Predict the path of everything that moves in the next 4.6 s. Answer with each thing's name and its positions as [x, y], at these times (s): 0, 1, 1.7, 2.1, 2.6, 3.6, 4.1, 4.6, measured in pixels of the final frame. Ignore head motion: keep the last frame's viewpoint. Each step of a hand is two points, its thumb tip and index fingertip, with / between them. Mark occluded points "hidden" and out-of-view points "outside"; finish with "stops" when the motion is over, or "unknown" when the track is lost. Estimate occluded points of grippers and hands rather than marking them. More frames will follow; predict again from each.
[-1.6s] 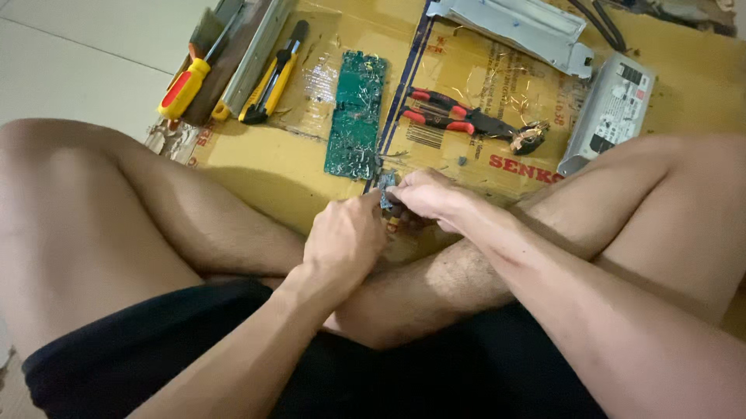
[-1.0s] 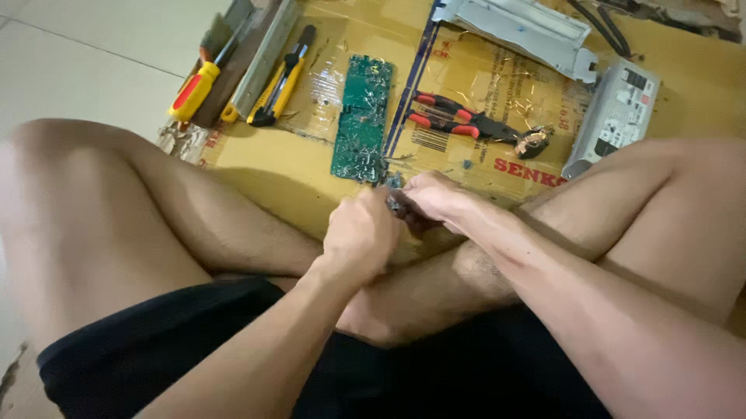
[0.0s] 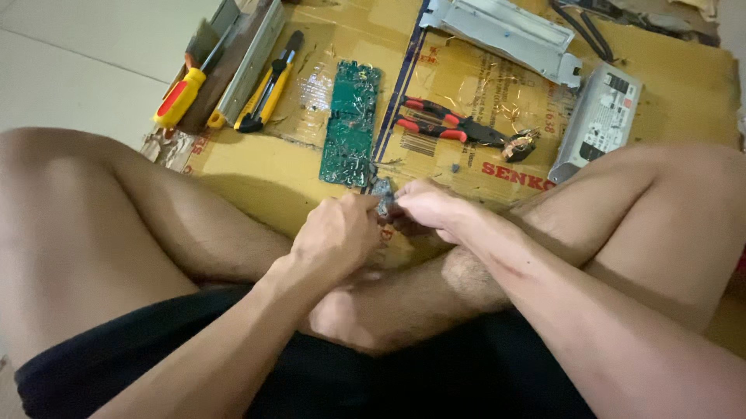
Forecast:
small gray-coated electronic component: [384, 198] [392, 190] [384, 192] [390, 187] stops
thin metal prying tool: [369, 190] hidden [373, 207] [375, 198] hidden hidden [375, 173] hidden
left hand: [371, 215]/[381, 213] [387, 204]/[393, 196] [368, 215]/[378, 214] [367, 211]/[377, 214] [362, 199]/[376, 203] [372, 186]/[372, 195] [362, 195]/[370, 203] [364, 202]/[370, 212]
right hand: [385, 214]/[388, 213] [403, 209]/[393, 208] [403, 198]/[403, 202] [404, 192]/[405, 185] [401, 202]/[402, 187] stops

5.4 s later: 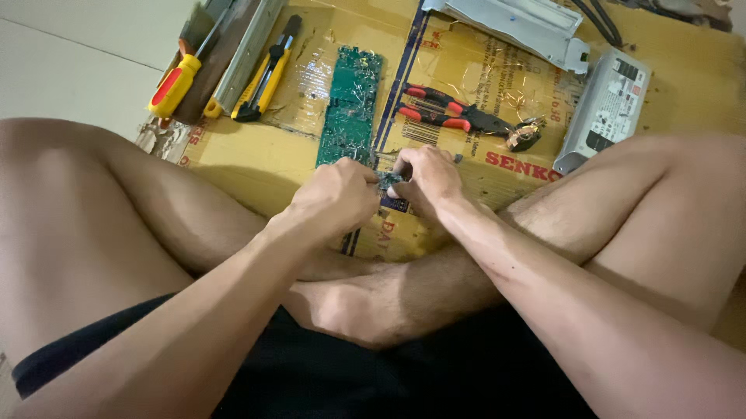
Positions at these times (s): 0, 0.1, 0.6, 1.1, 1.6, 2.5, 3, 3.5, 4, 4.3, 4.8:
thin metal prying tool: hidden hidden [369, 176] [366, 188] [369, 189] [366, 186] [365, 185] [370, 188] [369, 180] [364, 178] [365, 197]
left hand: [367, 192]/[376, 202] [371, 187]/[377, 195] [355, 189]/[359, 196] [358, 213]/[363, 226] [361, 201]/[371, 202] [359, 185]/[363, 195] [356, 190]/[362, 186] [361, 196]/[371, 189] [356, 192]/[369, 185] [358, 184]/[366, 181] [354, 206]/[366, 205]

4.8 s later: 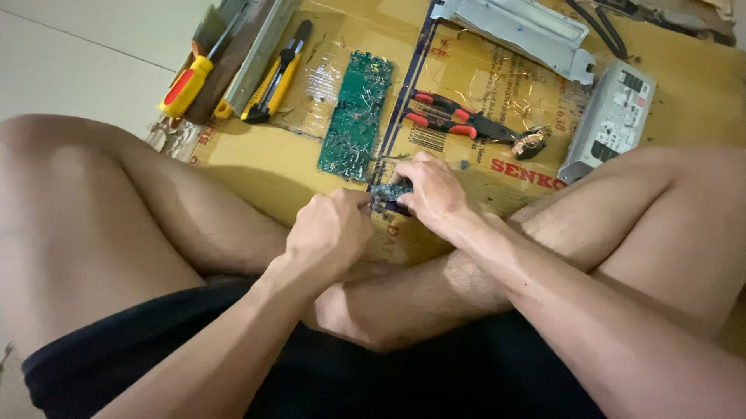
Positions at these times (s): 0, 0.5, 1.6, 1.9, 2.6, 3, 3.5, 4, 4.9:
left hand: [362, 209]/[372, 209] [371, 198]/[364, 217] [366, 209]/[370, 224] [376, 214]/[380, 223] [371, 219]/[379, 225] [364, 212]/[376, 216] [367, 205]/[379, 203] [364, 200]/[375, 205] [368, 208]/[368, 208]
right hand: [402, 203]/[396, 186] [404, 200]/[396, 183] [404, 205]/[401, 191] [402, 206]/[401, 190] [406, 211]/[403, 197] [414, 204]/[405, 190] [398, 201]/[408, 193] [382, 194]/[400, 196] [388, 201]/[392, 204]

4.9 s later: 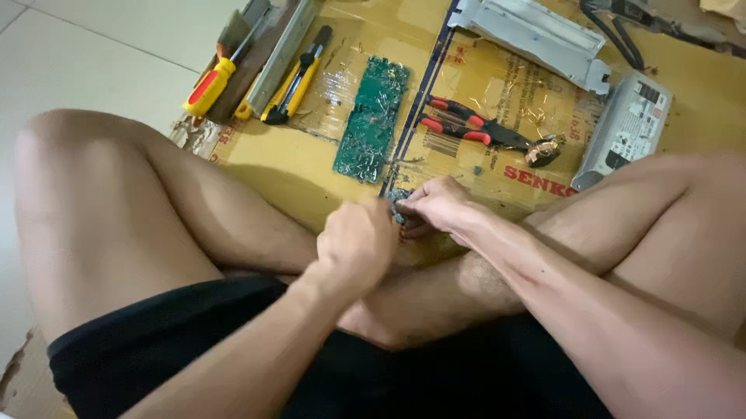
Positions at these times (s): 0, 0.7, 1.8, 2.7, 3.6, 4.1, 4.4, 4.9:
left hand: [381, 209]/[381, 208] [373, 208]/[373, 220] [373, 194]/[375, 207] [380, 208]/[381, 210] [377, 198]/[380, 207] [383, 204]/[393, 200] [379, 197]/[384, 196] [376, 197]/[380, 200]
right hand: [400, 203]/[404, 206] [401, 204]/[403, 206] [411, 200]/[414, 196] [408, 201]/[413, 194] [407, 200]/[413, 193] [407, 200]/[413, 193] [412, 193]/[416, 187] [408, 201]/[413, 195]

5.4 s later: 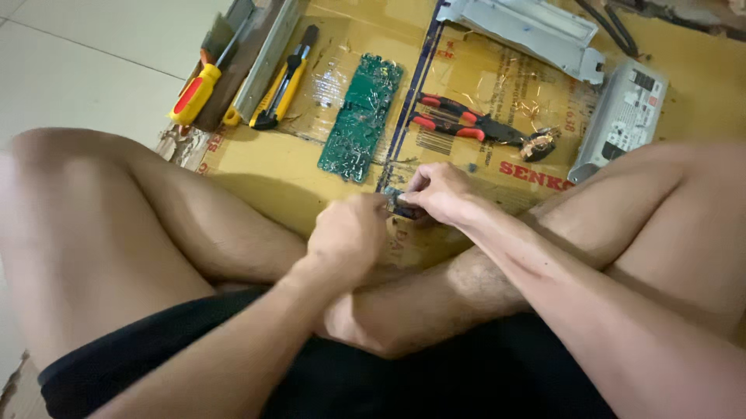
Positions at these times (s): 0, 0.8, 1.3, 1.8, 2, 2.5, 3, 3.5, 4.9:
left hand: [365, 209]/[366, 217] [377, 215]/[389, 214] [362, 209]/[373, 217] [370, 213]/[376, 225] [375, 211]/[374, 218] [381, 205]/[378, 207] [374, 219]/[380, 225] [375, 218]/[385, 218] [370, 220]/[383, 227]
right hand: [400, 200]/[407, 194] [400, 201]/[406, 195] [401, 197]/[408, 191] [406, 195]/[410, 189] [403, 196]/[409, 191] [404, 196]/[410, 190] [397, 205]/[403, 211] [397, 206]/[403, 222] [397, 188]/[406, 206]

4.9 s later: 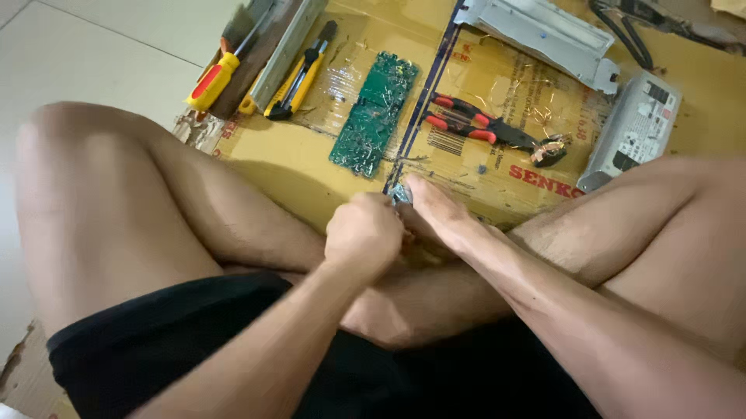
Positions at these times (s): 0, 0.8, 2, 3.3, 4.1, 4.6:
small gray-coated electronic component: [401, 198] [404, 201] [404, 201] [408, 188] [401, 185] [404, 182]
thin metal prying tool: hidden hidden hidden [395, 201] [376, 187] [397, 196]
left hand: [379, 214]/[391, 223] [388, 205]/[377, 233] [382, 225]/[394, 217] [387, 212]/[395, 214] [368, 190]/[377, 186] [381, 208]/[395, 210]
right hand: [407, 185]/[415, 203] [407, 207]/[417, 210] [407, 206]/[413, 206] [415, 194]/[428, 188] [403, 200]/[418, 190] [423, 169]/[413, 188]

